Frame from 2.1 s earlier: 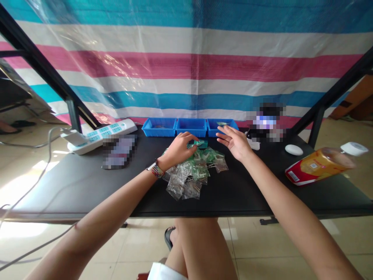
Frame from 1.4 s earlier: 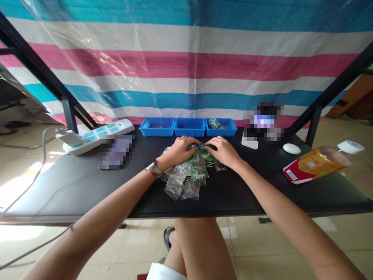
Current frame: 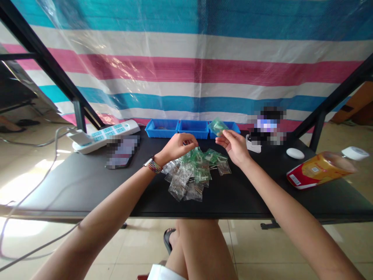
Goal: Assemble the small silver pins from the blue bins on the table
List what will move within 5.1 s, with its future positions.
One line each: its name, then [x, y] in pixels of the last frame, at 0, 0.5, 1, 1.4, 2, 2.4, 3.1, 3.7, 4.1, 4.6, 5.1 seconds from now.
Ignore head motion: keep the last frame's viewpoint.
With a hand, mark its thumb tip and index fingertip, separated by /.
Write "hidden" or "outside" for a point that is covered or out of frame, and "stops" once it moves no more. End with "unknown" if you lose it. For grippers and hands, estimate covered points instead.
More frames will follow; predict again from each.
small bag of green parts: hidden [200, 147] [204, 146] [208, 147] [209, 136] [226, 130] [227, 129] hidden hidden hidden hidden
small bag of green parts: hidden hidden hidden hidden hidden hidden [207, 143] [206, 141] [206, 142] [224, 128] hidden
left hand: [198, 144]/[197, 149] [199, 148]/[201, 141] [201, 137]/[199, 142] [199, 145]/[210, 138] [202, 137]/[198, 149] [197, 153]/[200, 150] [202, 139]/[201, 142] [205, 144]/[201, 146] [205, 141]/[200, 152] [204, 142]/[202, 152] [203, 149]/[204, 152]
right hand: [222, 130]/[223, 133] [214, 143]/[211, 141] [209, 146]/[205, 147] [213, 139]/[211, 146] [209, 142]/[212, 146] [222, 131]/[222, 133] [210, 143]/[207, 143] [213, 139]/[210, 143] [209, 145]/[213, 151] [220, 132]/[217, 130] [210, 153]/[208, 148]

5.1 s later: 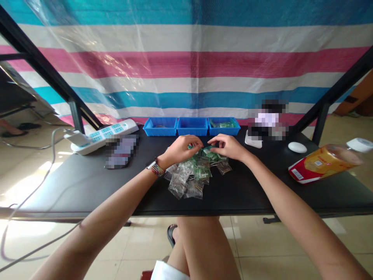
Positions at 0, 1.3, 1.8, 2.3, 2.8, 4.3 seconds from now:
small bag of green parts: [207, 150] [204, 138] [205, 143] [202, 138] [225, 121] [224, 122]
left hand: [202, 146]/[203, 149] [204, 139]/[197, 145] [200, 145]/[212, 139] [201, 137]/[196, 145] [199, 133]/[201, 143] [206, 145]/[206, 145]
right hand: [210, 150]/[208, 145] [207, 142]/[208, 143] [212, 139]/[210, 133] [205, 145]/[209, 145] [225, 125]/[221, 128] [214, 135]/[211, 140]

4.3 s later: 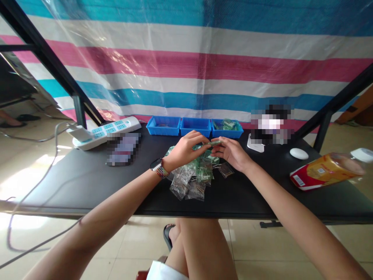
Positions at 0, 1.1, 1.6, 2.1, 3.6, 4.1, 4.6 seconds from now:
small bag of green parts: [212, 144] [209, 142] [228, 124] hidden hidden hidden hidden
small bag of green parts: hidden hidden [212, 156] [213, 156] [210, 144] [210, 141] [224, 121]
left hand: [210, 146]/[210, 146] [210, 140]/[201, 146] [206, 138]/[205, 145] [207, 158]/[212, 156] [208, 142]/[207, 131] [209, 144]/[204, 146] [206, 136]/[205, 134]
right hand: [219, 137]/[215, 141] [212, 148]/[212, 148] [225, 131]/[227, 129] [215, 156]/[214, 151] [215, 143]/[214, 141] [220, 137]/[213, 139] [226, 126]/[225, 131]

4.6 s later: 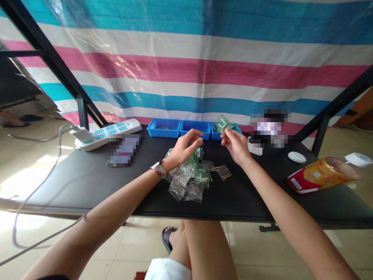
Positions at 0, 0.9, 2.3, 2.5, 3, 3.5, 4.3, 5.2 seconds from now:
clear bag of silver pins: [224, 172] [225, 169] [208, 148] [207, 146] [215, 137] [216, 146] [209, 126] hidden
left hand: [204, 139]/[204, 137] [206, 154]/[208, 156] [204, 147]/[211, 144] [207, 146]/[205, 147] [204, 140]/[204, 144] [203, 142]/[204, 146] [197, 148]/[202, 150] [190, 147]/[199, 149]
right hand: [224, 129]/[223, 135] [222, 172]/[221, 166] [209, 151]/[211, 153] [216, 142]/[210, 148] [218, 135]/[219, 138] [214, 150]/[214, 145] [213, 121]/[214, 122] [202, 159]/[200, 152]

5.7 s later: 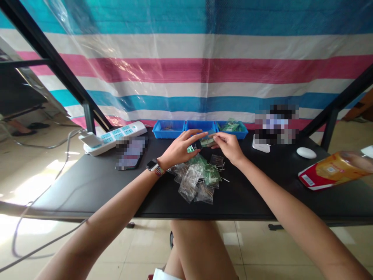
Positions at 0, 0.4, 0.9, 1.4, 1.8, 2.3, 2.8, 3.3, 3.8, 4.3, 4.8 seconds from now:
small bag of green parts: [208, 140] [202, 138] [204, 145] [203, 142] [230, 122] [228, 122] [227, 124] [223, 125] [223, 125] hidden hidden
clear bag of silver pins: [217, 160] [217, 160] [217, 160] [217, 160] [217, 160] [217, 160] [217, 160] [217, 160] [212, 149] [203, 144] [203, 145]
left hand: [199, 149]/[207, 135] [200, 143]/[202, 142] [198, 146]/[207, 140] [202, 144]/[198, 146] [197, 142]/[197, 145] [197, 146]/[199, 148] [196, 147]/[198, 148] [197, 150]/[199, 151] [197, 149]/[201, 147] [202, 143]/[199, 145] [201, 146]/[204, 143]
right hand: [211, 135]/[207, 139] [205, 143]/[205, 133] [206, 142]/[205, 131] [206, 140]/[208, 142] [232, 125]/[235, 123] [222, 136]/[225, 122] [221, 130]/[222, 131] [220, 137]/[219, 135] [210, 153]/[216, 150] [208, 142]/[205, 142] [206, 145]/[207, 138]

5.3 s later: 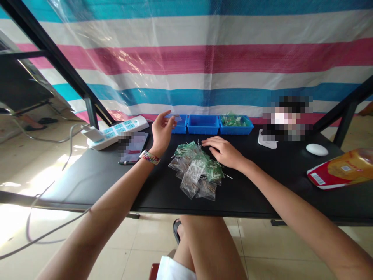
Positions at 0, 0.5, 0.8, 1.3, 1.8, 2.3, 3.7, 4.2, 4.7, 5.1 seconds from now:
small silver pin: hidden hidden [209, 149] [217, 135] [207, 140] [205, 139] hidden hidden hidden hidden
left hand: [175, 116]/[172, 112] [175, 123]/[176, 118] [177, 126]/[179, 122] [186, 130]/[187, 127] [203, 142]/[202, 142] [203, 139]/[200, 145] [199, 145]/[204, 144] [196, 144]/[201, 144] [201, 142]/[203, 140] [200, 141]/[200, 144]
right hand: [211, 148]/[201, 148] [209, 149]/[205, 149] [208, 150]/[208, 153] [219, 132]/[219, 136] [208, 140]/[212, 140] [209, 139]/[211, 141] [218, 130]/[216, 124] [207, 147]/[202, 148] [207, 141]/[207, 136] [207, 140]/[211, 138]

